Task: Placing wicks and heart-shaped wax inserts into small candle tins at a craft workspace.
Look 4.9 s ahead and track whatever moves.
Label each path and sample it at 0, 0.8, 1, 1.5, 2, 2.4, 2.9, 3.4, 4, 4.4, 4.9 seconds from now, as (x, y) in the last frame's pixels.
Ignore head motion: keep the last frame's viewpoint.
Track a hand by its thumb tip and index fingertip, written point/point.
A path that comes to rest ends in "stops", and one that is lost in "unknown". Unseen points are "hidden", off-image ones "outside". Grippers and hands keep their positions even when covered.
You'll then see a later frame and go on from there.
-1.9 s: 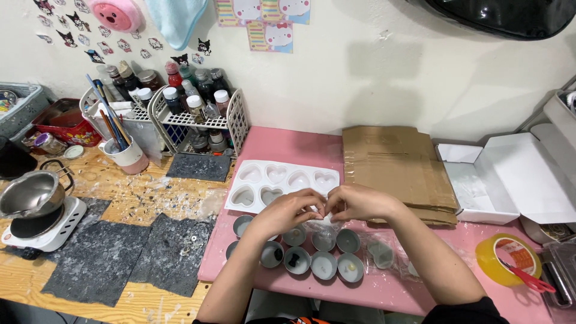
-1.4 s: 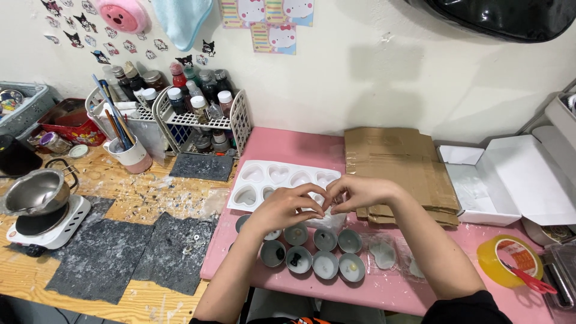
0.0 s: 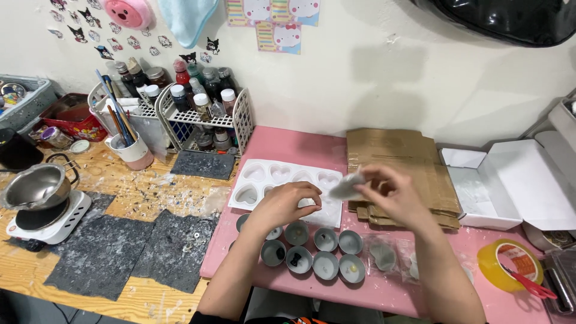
grey wax heart: (346, 187) (332, 206) (333, 211) (328, 220) (329, 224) (344, 220) (354, 223) (356, 223) (358, 219) (357, 231) (413, 258)
small clear plastic bag: (317, 216) (329, 218) (329, 219) (328, 218) (331, 217) (345, 215) (356, 216) (358, 218) (359, 216) (358, 229) (414, 251)
left hand: (318, 210)/(317, 205) (322, 220)/(326, 214) (323, 217)/(324, 211) (327, 214)/(326, 210) (333, 216)/(333, 210) (342, 214)/(342, 207) (340, 196)/(347, 190) (340, 200)/(352, 199) (351, 205)/(354, 201) (356, 208)/(356, 201) (384, 269)/(390, 250)
right hand: (358, 191)/(356, 178) (333, 201)/(335, 195) (335, 201)/(336, 196) (341, 212)/(341, 209) (350, 229)/(343, 215) (363, 208)/(363, 185) (377, 204)/(370, 194) (385, 212)/(374, 205) (377, 209)/(377, 201) (370, 231)/(372, 217) (427, 251)/(443, 239)

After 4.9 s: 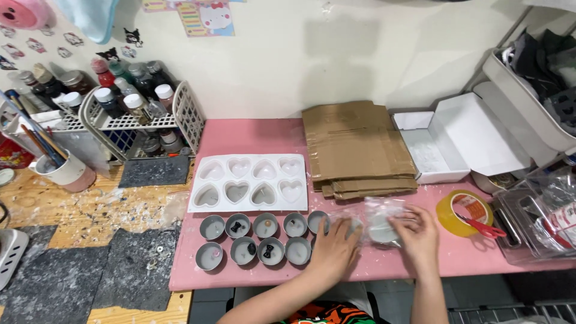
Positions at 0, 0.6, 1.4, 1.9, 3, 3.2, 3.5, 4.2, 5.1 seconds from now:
grey wax heart: (383, 229) (404, 228) stops
small clear plastic bag: (383, 222) (402, 223) stops
small clear plastic bag: hidden hidden hidden (418, 142) (339, 188) (332, 193) (318, 195) (295, 192) (295, 193)
left hand: (356, 247)/(360, 228) (359, 260)/(358, 228) (362, 236)/(364, 210) (364, 228)/(364, 202) (328, 200)/(331, 202) (321, 203)/(323, 206) (302, 199)/(306, 202) (287, 197)/(292, 201) (294, 208)/(283, 190)
right hand: (394, 220)/(407, 206) (419, 183)/(423, 179) (407, 152)/(426, 142) (427, 143)/(437, 134) (350, 208)/(347, 202) (346, 205)/(340, 203) (339, 204)/(334, 196) (348, 199)/(340, 194) (310, 218)/(308, 201)

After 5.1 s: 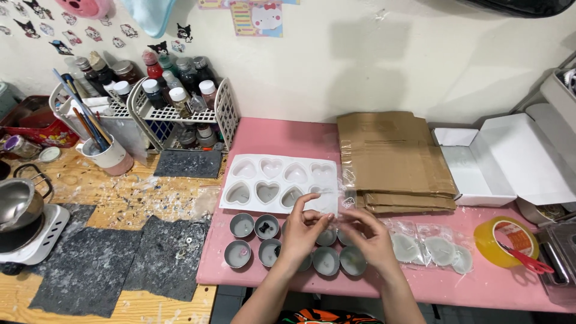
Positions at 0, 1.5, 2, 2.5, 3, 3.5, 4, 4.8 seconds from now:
small clear plastic bag: (331, 202) (312, 237) (315, 232) (309, 242) (302, 248) (257, 231) (243, 223) (237, 215)
left hand: (331, 218)/(319, 197) (311, 224)/(312, 207) (314, 230)/(310, 207) (315, 239)/(308, 224) (306, 235)/(306, 219) (254, 198)/(251, 184) (237, 196)/(226, 191) (236, 182)/(234, 185)
right hand: (345, 230)/(344, 212) (333, 220)/(334, 204) (327, 224)/(327, 214) (327, 221)/(326, 206) (321, 230)/(319, 227) (300, 190)/(298, 188) (252, 181)/(250, 173) (246, 170)/(249, 167)

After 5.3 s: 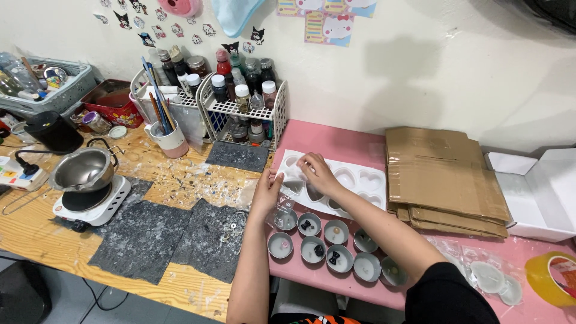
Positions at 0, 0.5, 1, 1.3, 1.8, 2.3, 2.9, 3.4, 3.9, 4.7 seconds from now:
grey wax heart: (292, 186) (299, 190) (321, 163) (375, 160) (460, 224) (499, 268) (487, 273) (496, 277) (511, 278) (506, 251)
small clear plastic bag: (283, 210) (283, 209) (278, 212) (287, 213) (389, 221) (425, 239) (431, 252) (439, 252) (444, 259) (453, 257)
left hand: (283, 174)/(281, 175) (282, 177)/(279, 176) (281, 183)/(275, 180) (288, 174)/(280, 167) (388, 204)/(386, 189) (421, 221)/(420, 201) (422, 219)/(420, 206) (431, 237)/(435, 226) (439, 241)/(440, 233) (446, 245)/(441, 241)
right hand: (298, 164)/(300, 165) (303, 190)/(305, 185) (320, 163)/(321, 163) (367, 162)/(370, 158) (431, 217)/(427, 211) (446, 238)/(438, 233) (437, 252)/(437, 253) (444, 255)/(450, 262) (450, 256)/(443, 244) (480, 229)/(463, 229)

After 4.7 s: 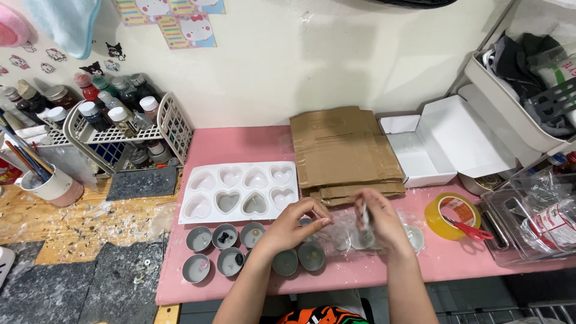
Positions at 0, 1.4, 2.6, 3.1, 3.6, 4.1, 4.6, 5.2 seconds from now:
grey wax heart: (364, 216) (363, 202) (339, 189) (341, 191) (334, 201) (331, 204) (328, 200) (330, 208)
small clear plastic bag: (335, 232) (336, 230) (337, 219) (337, 219) (335, 218) (333, 217) (330, 212) (329, 217)
left hand: (327, 223)/(324, 220) (326, 216)/(324, 204) (323, 207)/(324, 203) (325, 208)/(323, 198) (324, 206)/(325, 194) (321, 204)/(327, 194) (317, 197)/(329, 186) (324, 197)/(335, 185)
right hand: (366, 194)/(354, 198) (348, 212)/(347, 212) (350, 194)/(351, 183) (351, 200)/(364, 175) (349, 206)/(352, 196) (338, 203)/(337, 194) (336, 197)/(335, 190) (334, 217)/(330, 199)

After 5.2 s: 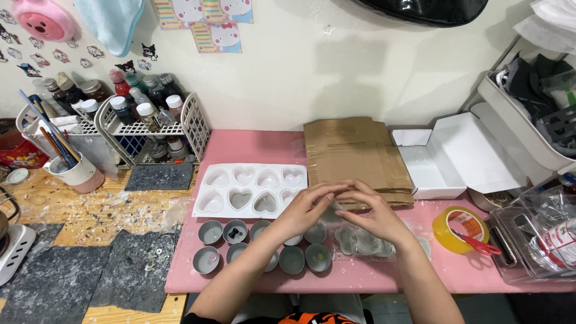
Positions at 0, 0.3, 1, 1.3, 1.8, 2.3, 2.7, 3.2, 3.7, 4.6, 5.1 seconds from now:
grey wax heart: (337, 208) (341, 204) (338, 213) (333, 218) (335, 215) (339, 215) (335, 212) (338, 225) (408, 229) (402, 234) (402, 234)
small clear plastic bag: (336, 216) (339, 215) (338, 220) (334, 225) (332, 223) (337, 223) (335, 215) (338, 228) (406, 227) (401, 233) (401, 233)
left hand: (332, 196)/(343, 186) (331, 204)/(343, 187) (328, 205)/(330, 201) (328, 206)/(328, 201) (326, 202)/(328, 193) (320, 201)/(328, 198) (331, 202)/(328, 199) (331, 214)/(328, 207) (373, 265)/(370, 240) (374, 268)/(366, 237) (371, 267)/(361, 235)
right hand: (340, 217)/(337, 200) (344, 213)/(347, 193) (353, 208)/(356, 204) (347, 215)/(344, 207) (352, 207)/(352, 190) (363, 210)/(352, 205) (354, 214)/(349, 205) (349, 222)/(351, 207) (414, 236)/(422, 227) (410, 167)/(406, 146) (416, 148)/(419, 146)

